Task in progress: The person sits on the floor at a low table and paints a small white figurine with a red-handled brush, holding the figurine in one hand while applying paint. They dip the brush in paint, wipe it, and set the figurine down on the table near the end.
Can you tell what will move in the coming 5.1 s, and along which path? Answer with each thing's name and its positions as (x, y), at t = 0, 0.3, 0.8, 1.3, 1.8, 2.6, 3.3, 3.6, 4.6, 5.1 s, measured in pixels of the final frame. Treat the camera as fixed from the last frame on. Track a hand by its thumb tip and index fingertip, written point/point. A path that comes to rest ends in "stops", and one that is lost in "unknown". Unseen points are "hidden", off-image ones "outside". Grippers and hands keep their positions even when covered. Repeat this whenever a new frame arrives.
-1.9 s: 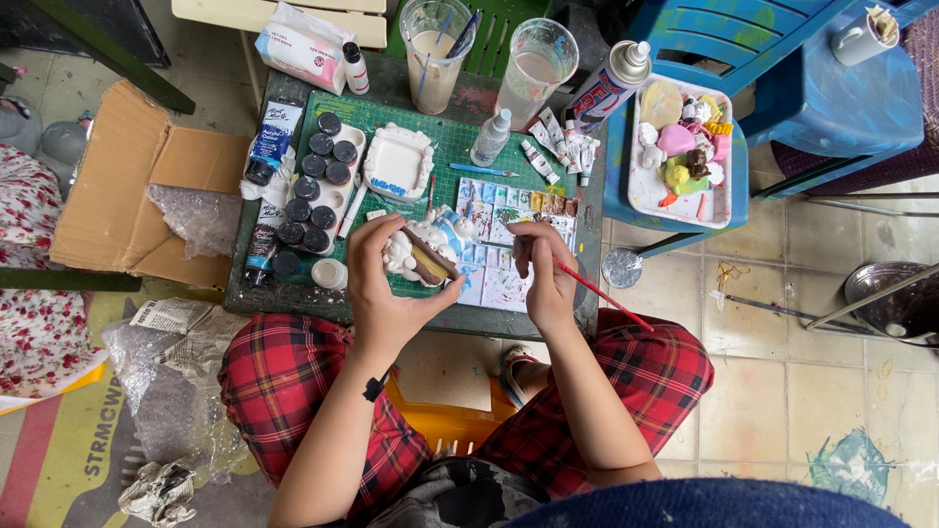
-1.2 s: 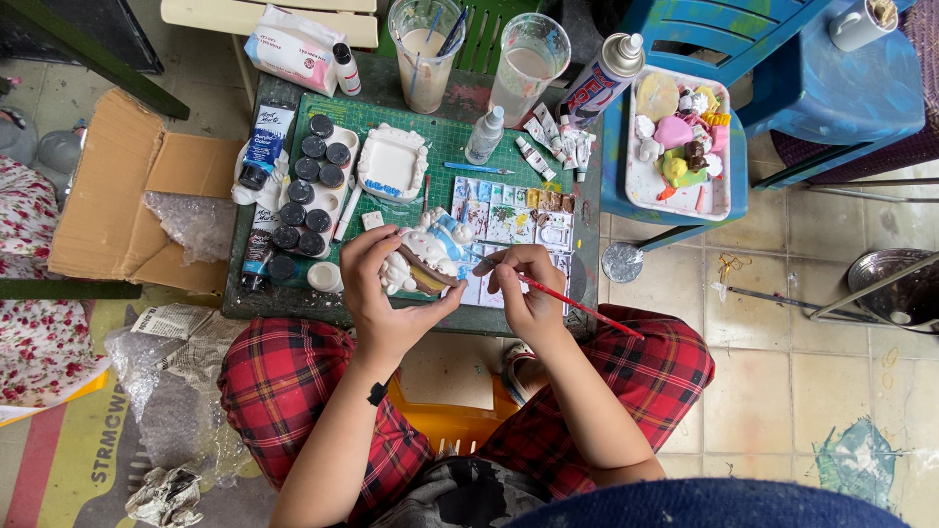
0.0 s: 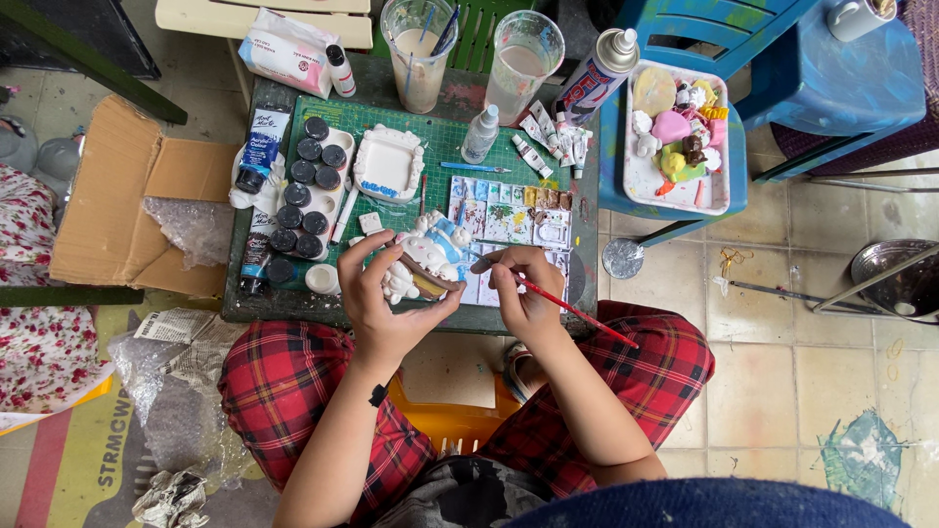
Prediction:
white, brown and blue figurine: (427, 263) (424, 263) (423, 262) (421, 262) (422, 262) (424, 263) (471, 273) (445, 248) (441, 228) (406, 230)
red-handled paintbrush: (553, 299) (553, 302) (553, 301) (584, 304) (562, 290) (590, 277) (554, 265) (529, 255) (522, 265) (573, 249)
left hand: (454, 282)/(399, 248) (453, 281)/(397, 248) (453, 281)/(394, 245) (453, 279)/(390, 239) (454, 280)/(394, 242) (452, 282)/(396, 246) (464, 301)/(468, 276) (430, 275)/(405, 206) (465, 271)/(394, 195) (451, 268)/(380, 206)
right hand: (496, 265)/(502, 264) (498, 263)/(503, 264) (498, 264)/(502, 265) (534, 264)/(537, 263) (505, 260)/(510, 262) (550, 239)/(543, 236) (509, 247)/(512, 255) (490, 234)/(496, 243) (485, 234)/(489, 240) (554, 206)/(543, 202)

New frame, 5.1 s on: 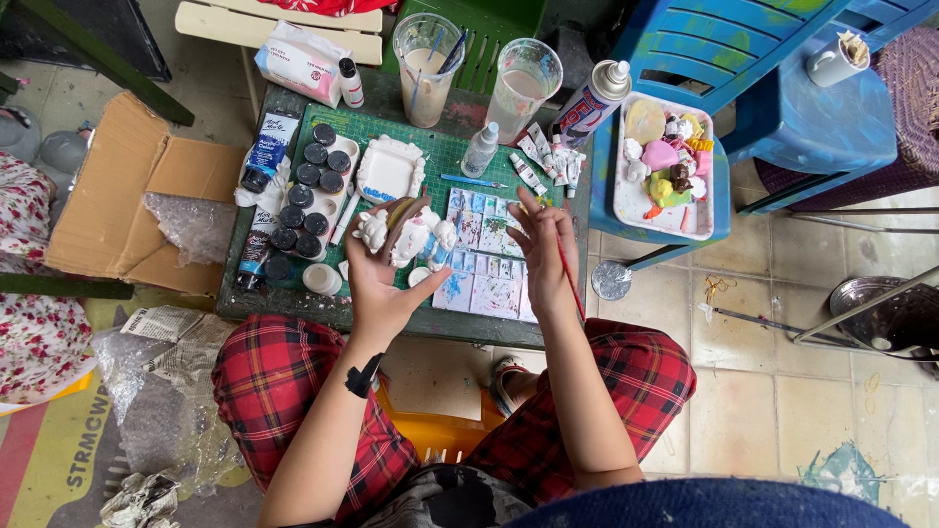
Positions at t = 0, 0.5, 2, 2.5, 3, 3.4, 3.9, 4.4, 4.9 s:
white, brown and blue figurine: (405, 233) (415, 242) (431, 268) (434, 267) (436, 266) (437, 264) (424, 261) (412, 282) (309, 229)
red-handled paintbrush: (563, 261) (593, 262) (546, 314) (553, 312) (558, 310) (592, 285) (533, 288) (510, 315) (630, 250)
left hand: (446, 273)/(382, 209) (414, 272)/(399, 213) (386, 273)/(439, 241) (390, 274)/(440, 246) (391, 273)/(439, 247) (403, 275)/(439, 243) (452, 282)/(395, 257) (454, 293)/(370, 276) (329, 252)/(277, 218)
right hand: (547, 219)/(537, 215) (555, 246)/(551, 240) (493, 294)/(492, 289) (498, 293)/(496, 290) (500, 293)/(497, 289) (546, 254)/(546, 245) (486, 273)/(493, 253) (451, 326)/(469, 277) (595, 232)/(575, 229)

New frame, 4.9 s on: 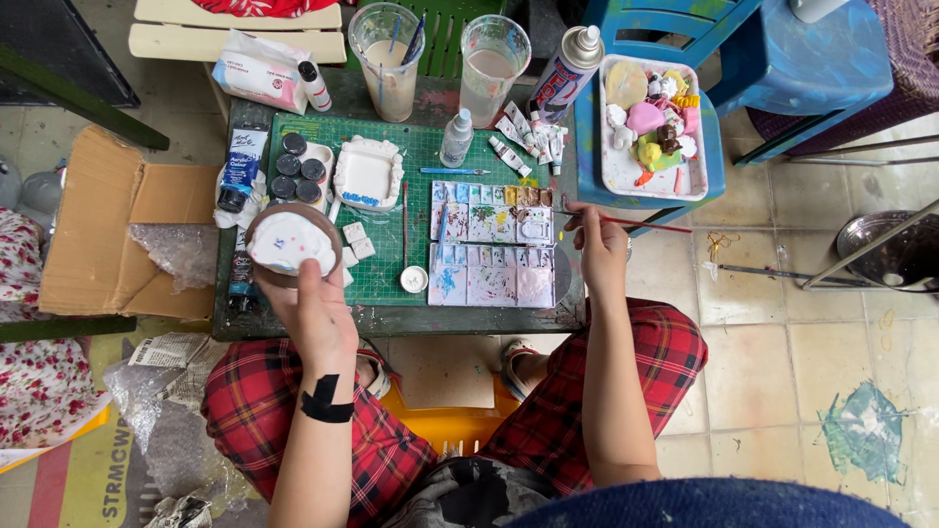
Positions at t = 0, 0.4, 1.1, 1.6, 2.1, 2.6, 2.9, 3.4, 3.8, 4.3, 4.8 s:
white, brown and blue figurine: (292, 245) (297, 283) (322, 292) (345, 287) (385, 276) (434, 290) (442, 281) (442, 273) (446, 282) stops
red-handled paintbrush: (624, 221) (520, 289) (483, 254) (451, 251) (543, 274) (569, 320) (569, 301) (572, 300) (578, 299) (577, 296) (573, 293)
thin blue paintbrush: (443, 227) (443, 227) (443, 227) (440, 207) (433, 211) stops
left hand: (314, 267)/(259, 238) (342, 305)/(250, 269) (363, 313)/(289, 274) (381, 310)/(316, 264) (408, 306)/(363, 253) (429, 320)/(433, 275) (429, 293)/(449, 263) (425, 289)/(451, 257) (438, 304)/(471, 270) (446, 313)/(476, 267) (447, 305)/(434, 249)
right hand: (586, 207)/(566, 206) (505, 261)/(497, 254) (462, 235)/(477, 238) (447, 224)/(460, 220) (518, 243)/(536, 253) (572, 295)/(549, 291) (586, 281)/(556, 292) (586, 278)/(559, 288) (589, 277)/(565, 287) (586, 270)/(564, 280) (575, 266)/(562, 281)

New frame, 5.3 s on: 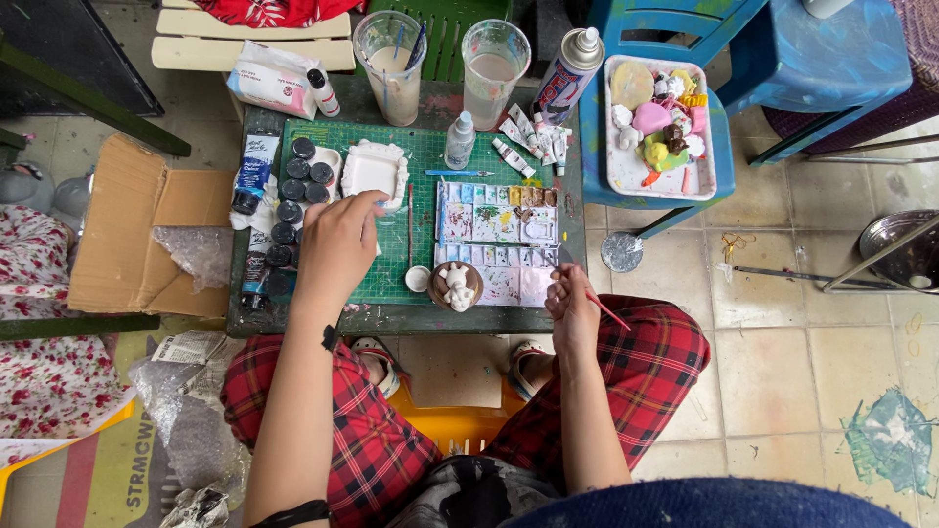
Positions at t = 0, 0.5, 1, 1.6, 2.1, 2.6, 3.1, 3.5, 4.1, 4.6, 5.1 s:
red-handled paintbrush: (594, 298) (592, 254) (516, 266) (565, 245) (419, 58) (413, 64) (476, 34) (489, 45) (474, 60) (567, 190) (571, 209)
small white paint jar: (320, 289) (320, 289) (320, 289) (320, 289) (320, 289) (320, 289) (320, 289) (320, 289) (320, 289) (320, 289) (385, 289)
left hand: (374, 220)/(384, 196) (348, 205)/(347, 185) (362, 238)/(346, 213) (356, 242)/(346, 229) (346, 246)/(327, 220) (362, 240)/(342, 213) (371, 234)/(355, 210) (347, 253)/(330, 233) (335, 301)/(326, 266) (346, 304)/(332, 273) (392, 309)/(384, 277)
right hand: (578, 268)/(567, 268) (589, 245)/(591, 247) (504, 273)/(513, 272) (586, 238)/(578, 236) (428, 28)/(444, 24) (416, 37)/(433, 40) (478, 15)/(487, 23) (503, 19)/(509, 29) (485, 73)/(498, 71) (589, 192)/(579, 188) (591, 206)/(580, 211)

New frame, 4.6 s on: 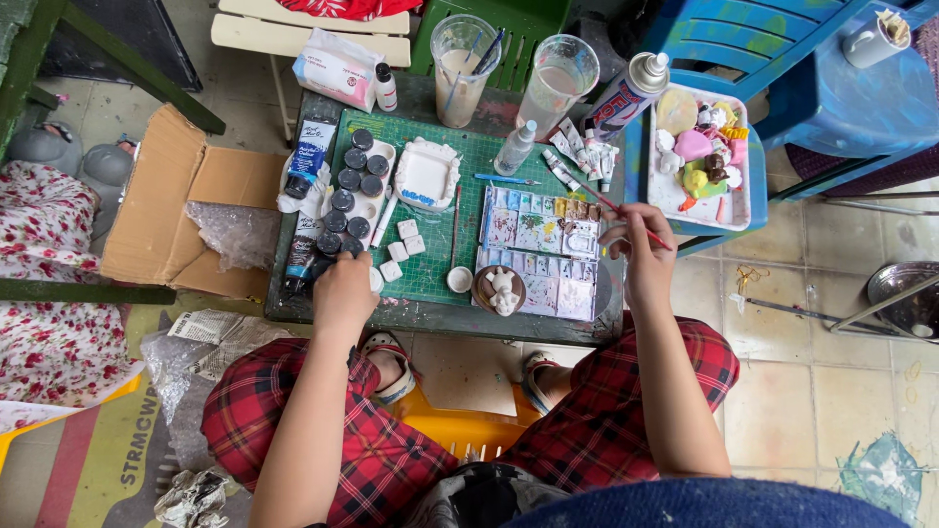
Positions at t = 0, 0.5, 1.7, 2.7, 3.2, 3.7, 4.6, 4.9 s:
red-handled paintbrush: (613, 208) (612, 227) (359, 176) (301, 134) (330, 110) (435, 143) (585, 255) (591, 269)
small white paint jar: (373, 280) (423, 288) (433, 276) (433, 276) (433, 276) (433, 276) (442, 251) (481, 219)
crumpled white tissue: (304, 201) (304, 201) (296, 186) (297, 195) (297, 196) (288, 185) (291, 196) (291, 196)
left hand: (375, 298)/(365, 266) (421, 308)/(417, 275) (299, 172)/(297, 171) (300, 165)/(297, 157) (301, 170)/(297, 167) (293, 181)/(250, 150) (450, 264)/(429, 230) (476, 239)/(465, 202)
right hand: (635, 212)/(625, 207) (633, 226)/(621, 230) (339, 157)/(336, 158) (278, 130)/(292, 130) (308, 83)/(324, 100) (439, 115)/(431, 133) (599, 251)/(594, 252) (606, 269)/(603, 269)

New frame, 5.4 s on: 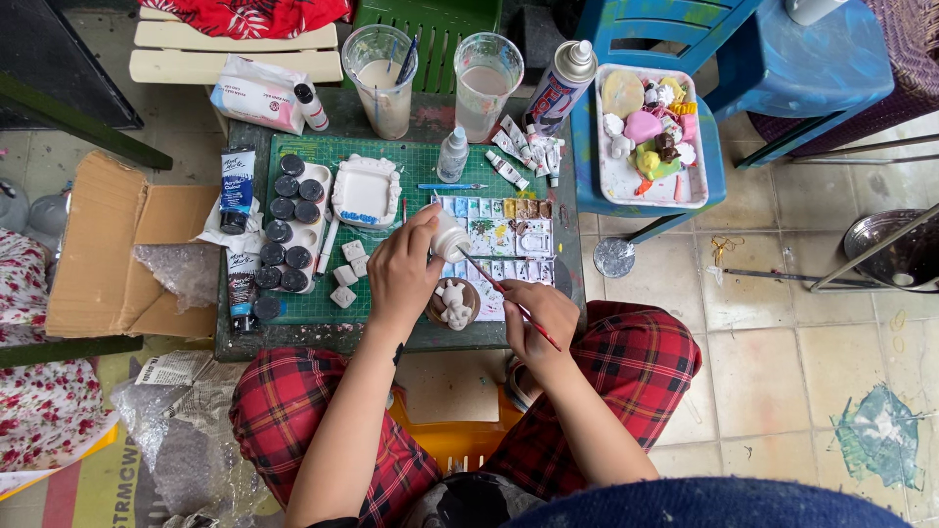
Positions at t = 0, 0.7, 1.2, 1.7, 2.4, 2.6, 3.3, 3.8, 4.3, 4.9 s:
red-handled paintbrush: (511, 299) (514, 284) (540, 261) (536, 234) (505, 218) (503, 218) (484, 226) (556, 224) (553, 268) (501, 298)
small white paint jar: (449, 239) (453, 244) (444, 241) (361, 220) (369, 222) (371, 223) (381, 225) (378, 227) (392, 236) (403, 236)
left hand: (437, 251)/(432, 227) (430, 249)/(431, 238) (432, 255)/(423, 232) (382, 232)/(344, 218) (393, 234)/(350, 218) (396, 234)/(353, 217) (395, 240)/(361, 214) (389, 236)/(364, 207) (396, 239)/(376, 226) (394, 244)/(389, 225)
right hand: (507, 296)/(510, 292) (516, 279)/(515, 280) (569, 256)/(556, 259) (556, 225)/(545, 230) (521, 204)/(508, 210) (517, 203)/(506, 209) (484, 230)/(482, 222) (568, 225)/(569, 224) (570, 267)/(577, 268) (508, 298)/(512, 297)

